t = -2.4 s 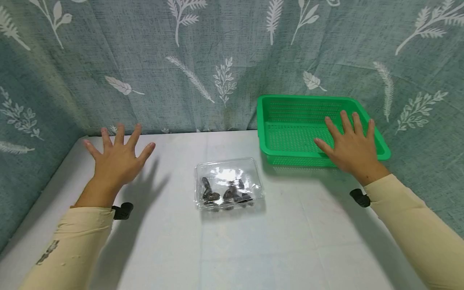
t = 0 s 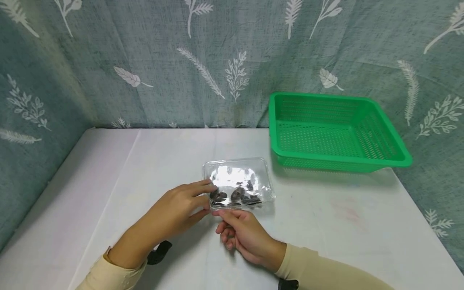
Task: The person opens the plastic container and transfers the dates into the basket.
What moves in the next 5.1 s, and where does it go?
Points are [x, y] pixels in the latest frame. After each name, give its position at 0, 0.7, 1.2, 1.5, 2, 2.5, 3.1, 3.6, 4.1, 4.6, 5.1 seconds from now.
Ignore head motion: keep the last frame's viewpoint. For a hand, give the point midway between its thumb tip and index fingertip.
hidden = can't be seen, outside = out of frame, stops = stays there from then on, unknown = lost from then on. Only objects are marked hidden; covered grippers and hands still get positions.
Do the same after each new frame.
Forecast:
left hand: [201, 211] [201, 206] [205, 201] [202, 207] [203, 206] [203, 204] [225, 201] [244, 202] [248, 201] [247, 196] [235, 161]
right hand: [209, 213] [209, 213] [210, 213] [213, 210] [214, 211] [215, 211] [227, 217] [249, 212] [261, 205] stops

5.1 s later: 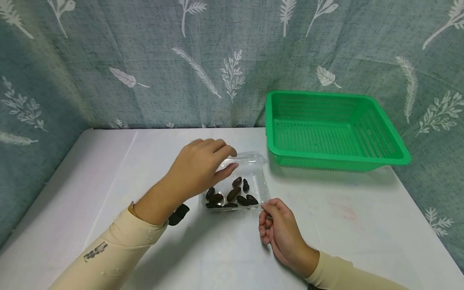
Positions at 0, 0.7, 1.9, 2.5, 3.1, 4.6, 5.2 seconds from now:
clear plastic clamshell container: [233, 182] [228, 170] [226, 178] stops
dark brown date: [217, 198] [217, 198] [217, 198] [217, 198] [217, 198] [201, 204] [202, 203]
left hand: [230, 160] [201, 125] [189, 157] stops
right hand: [257, 207] [255, 208] [259, 212] [273, 186] [217, 184] [204, 205] [205, 202]

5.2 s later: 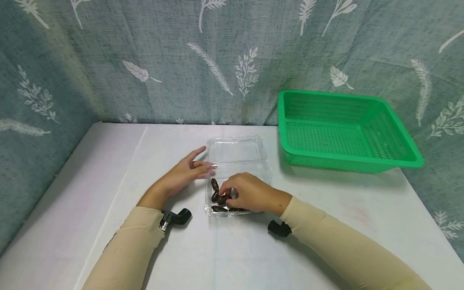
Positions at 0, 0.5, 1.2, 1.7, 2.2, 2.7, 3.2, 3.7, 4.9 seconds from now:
dark brown date: [223, 200] [245, 168] [294, 125] [294, 137] [296, 150] hidden hidden hidden hidden
right hand: [218, 199] [240, 169] [289, 127] [289, 137] [288, 151] [288, 155] [286, 138] [262, 141] [213, 186]

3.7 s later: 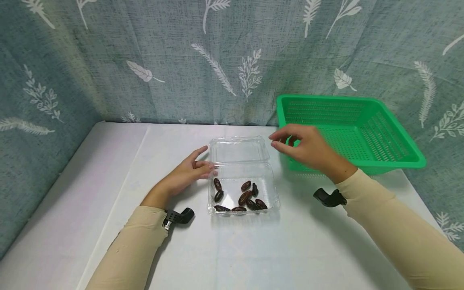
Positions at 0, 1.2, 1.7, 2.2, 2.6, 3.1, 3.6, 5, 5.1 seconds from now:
dark brown date: [219, 196] [219, 196] [219, 196] [218, 196] [218, 196] [220, 197] [223, 192] [299, 130] [300, 131]
right hand: [265, 142] [216, 187] [214, 191] [214, 194] [215, 194] [217, 195] [221, 192] [292, 133] [294, 133]

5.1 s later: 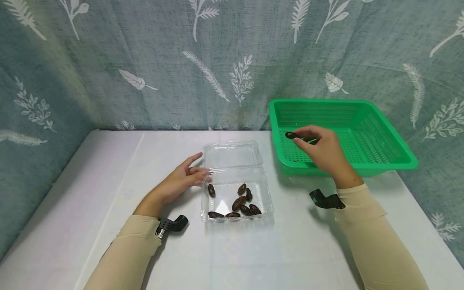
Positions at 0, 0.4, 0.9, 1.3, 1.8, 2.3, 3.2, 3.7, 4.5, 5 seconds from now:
dark brown date: [291, 135] [296, 138] [290, 149] [290, 154] [294, 159] stops
right hand: [286, 137] [291, 140] [286, 150] [286, 154] [287, 143] [260, 143] [211, 186] [207, 189] [206, 192] [207, 193]

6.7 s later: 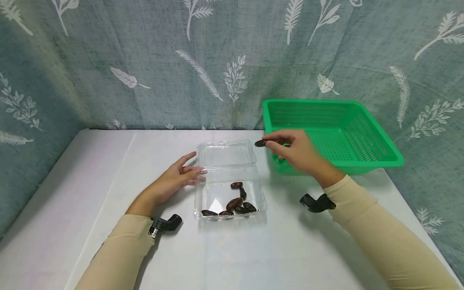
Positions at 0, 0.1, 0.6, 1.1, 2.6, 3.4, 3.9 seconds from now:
dark brown date: [261, 143] [268, 140] [287, 138] [285, 147] [281, 147] stops
right hand: [257, 144] [264, 140] [282, 136] [279, 146] [256, 143] [206, 187] [199, 205]

